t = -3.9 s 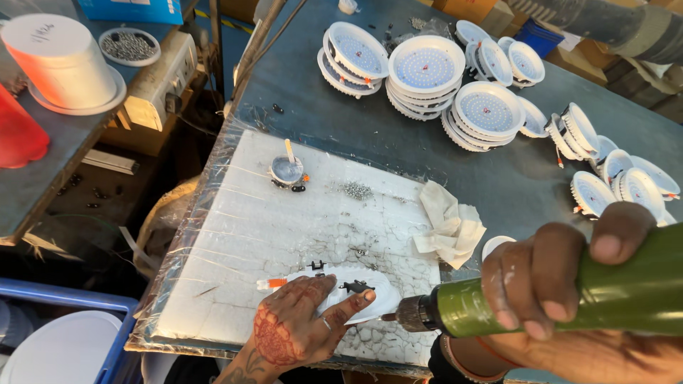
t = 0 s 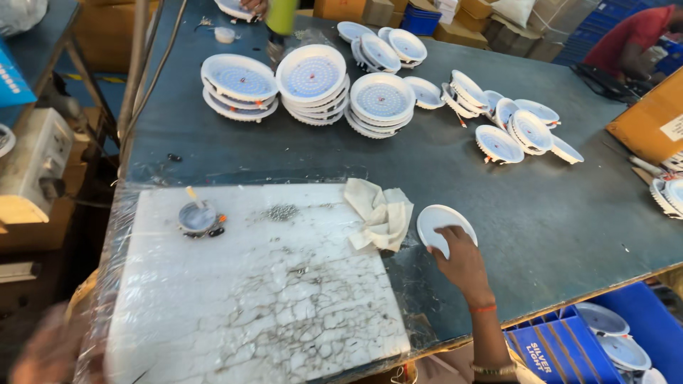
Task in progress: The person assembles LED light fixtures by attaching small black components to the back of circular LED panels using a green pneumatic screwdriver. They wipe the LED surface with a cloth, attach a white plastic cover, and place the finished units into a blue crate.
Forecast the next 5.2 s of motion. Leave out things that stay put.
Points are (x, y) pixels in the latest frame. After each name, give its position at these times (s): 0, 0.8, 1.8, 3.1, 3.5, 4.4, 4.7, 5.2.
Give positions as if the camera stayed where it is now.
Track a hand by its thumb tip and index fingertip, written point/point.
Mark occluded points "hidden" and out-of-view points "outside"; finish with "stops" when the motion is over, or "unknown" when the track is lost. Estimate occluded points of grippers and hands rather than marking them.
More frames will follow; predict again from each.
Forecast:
round white LED panel: (312, 74) (312, 74) (310, 103) (275, 144) (290, 171) (286, 304) stops
stack of round white LED panels: (315, 105) (319, 104) (312, 133) (279, 178) (273, 152) stops
off-white wiping cloth: (379, 215) (379, 215) (379, 215) (379, 215) (379, 215) (388, 205) (339, 247) (286, 289)
left hand: (115, 323)/(78, 300) (189, 301)/(186, 288) (203, 296)/(204, 286) (210, 290)/(210, 276) (211, 288)/(209, 271) (228, 297)/(230, 283) (243, 301)/(238, 283) (244, 301)/(239, 283)
right hand: (429, 245)/(435, 225) (328, 109)/(329, 106) (321, 141)/(317, 123) (302, 132)/(314, 125) (323, 155)/(325, 145) (400, 200)/(386, 182) (340, 252)/(330, 234) (301, 295)/(273, 285)

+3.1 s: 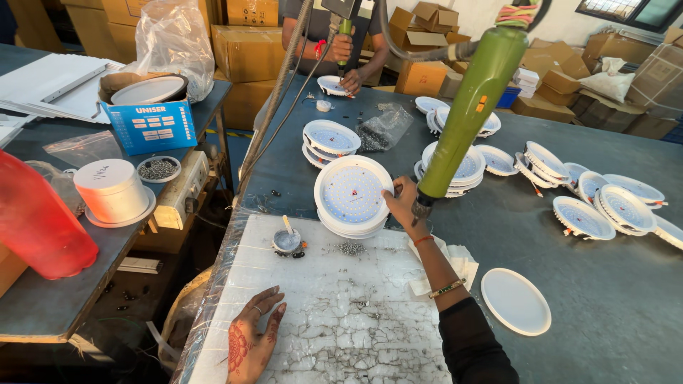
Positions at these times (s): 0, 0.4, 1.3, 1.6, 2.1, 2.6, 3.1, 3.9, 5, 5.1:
round white LED panel: (353, 191) (363, 214) (343, 324) (344, 324) (340, 325) (341, 323) (336, 321) (335, 317) (346, 323) (344, 325)
stack of round white LED panels: (353, 219) (353, 196) stops
off-white wiping cloth: (457, 267) (457, 267) (450, 261) (397, 288) (343, 321) (341, 309) (371, 306) (385, 320) (470, 326) (470, 326)
left hand: (282, 306)/(283, 295) (284, 304)/(284, 290) (297, 313)/(299, 302) (308, 320)/(305, 305) (309, 321)/(306, 305) (309, 322)/(306, 305) (311, 321)/(308, 305) (310, 320)/(309, 303) (287, 328)/(284, 311) (286, 328)/(283, 312)
right hand: (376, 184)/(388, 178) (393, 204)/(395, 196) (464, 258)/(450, 238) (399, 294)/(392, 274) (357, 330)/(334, 314) (353, 339)/(322, 319) (388, 312)/(375, 289) (414, 314)/(397, 317) (541, 309)/(555, 308) (545, 302)/(555, 300)

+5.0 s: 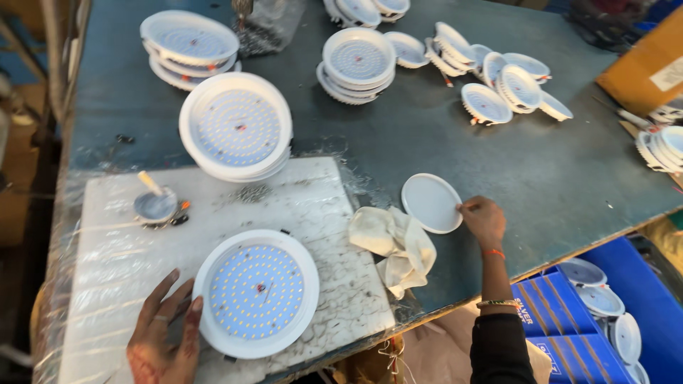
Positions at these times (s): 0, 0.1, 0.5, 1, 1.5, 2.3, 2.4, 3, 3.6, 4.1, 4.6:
round white LED panel: (256, 292) (257, 293) (257, 294) (256, 285) (256, 290) (206, 335) stops
round white plastic cover: (432, 203) (432, 202) (404, 192) (402, 186) (401, 182) (283, 295) (288, 305) (283, 278) (286, 268) (277, 277) (277, 278)
left hand: (197, 301)/(189, 283) (196, 301)/(188, 283) (197, 301)/(188, 282) (204, 275)/(199, 261) (202, 282)/(197, 268) (248, 325)/(223, 276) (261, 332)/(228, 282) (258, 297)/(225, 254) (248, 311)/(225, 269) (266, 315)/(231, 271) (262, 322)/(224, 262)
right hand: (453, 201)/(465, 196) (457, 195)/(465, 190) (434, 174)/(439, 178) (418, 166)/(420, 156) (426, 189)/(413, 177) (322, 300)/(313, 292) (334, 319)/(315, 300) (333, 293)/(314, 285) (327, 269)/(313, 239) (330, 286)/(303, 242) (326, 312)/(322, 250)

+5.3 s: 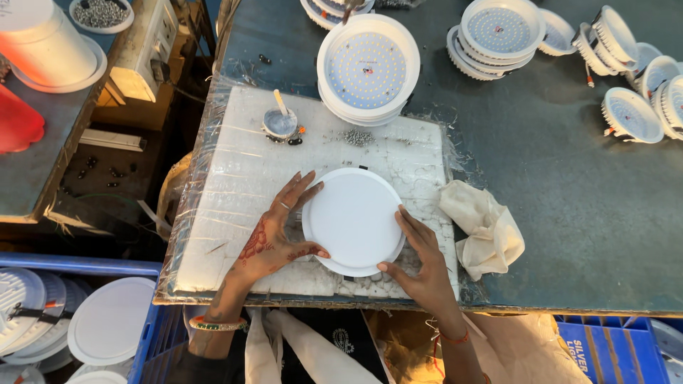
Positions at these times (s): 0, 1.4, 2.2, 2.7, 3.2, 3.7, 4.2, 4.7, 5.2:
round white LED panel: (353, 222) (373, 225) (387, 231) (402, 234) (389, 227) (387, 243) (383, 268) (367, 262) (373, 248)
round white plastic cover: (354, 220) (361, 218) (359, 252) (372, 282) (365, 301) (369, 299) hidden hidden hidden
left hand: (329, 260)/(316, 177) (340, 212)/(327, 186) (368, 260)/(374, 204) (357, 283)/(385, 218) (353, 280)/(391, 266) (347, 283)/(380, 263) (356, 277)/(385, 255) (363, 271)/(380, 244) (363, 271)/(382, 246)
right hand: (376, 270)/(396, 215) (385, 233)/(411, 205) (392, 262)/(414, 217) (400, 278)/(390, 247) (391, 262)/(384, 269) (387, 267)/(379, 269) (383, 181)/(372, 176) (385, 180)/(375, 176) (394, 257)/(398, 254)

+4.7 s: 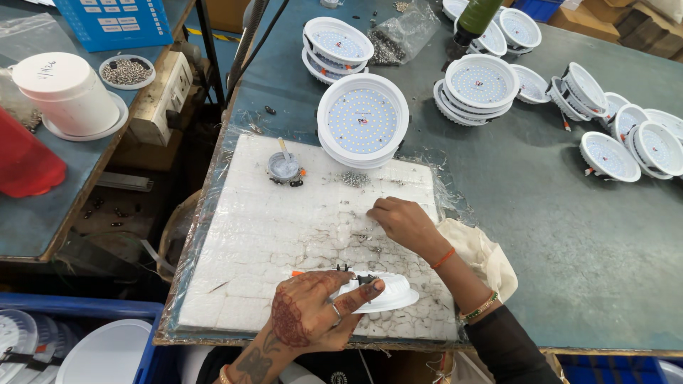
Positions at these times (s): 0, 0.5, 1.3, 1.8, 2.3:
green pneumatic screwdriver: (476, 17) (476, 17) (476, 17) (476, 17) outside
round white LED panel: (361, 291) (357, 293) (355, 292) (360, 284) (368, 272)
left hand: (361, 308)/(377, 281) (361, 309)/(379, 282) (362, 307)/(387, 286) (368, 303)/(382, 271) (375, 290)/(391, 252)
right hand: (381, 218)/(372, 215) (390, 294)/(394, 290) (388, 302)/(385, 297) (412, 270)/(408, 274) outside

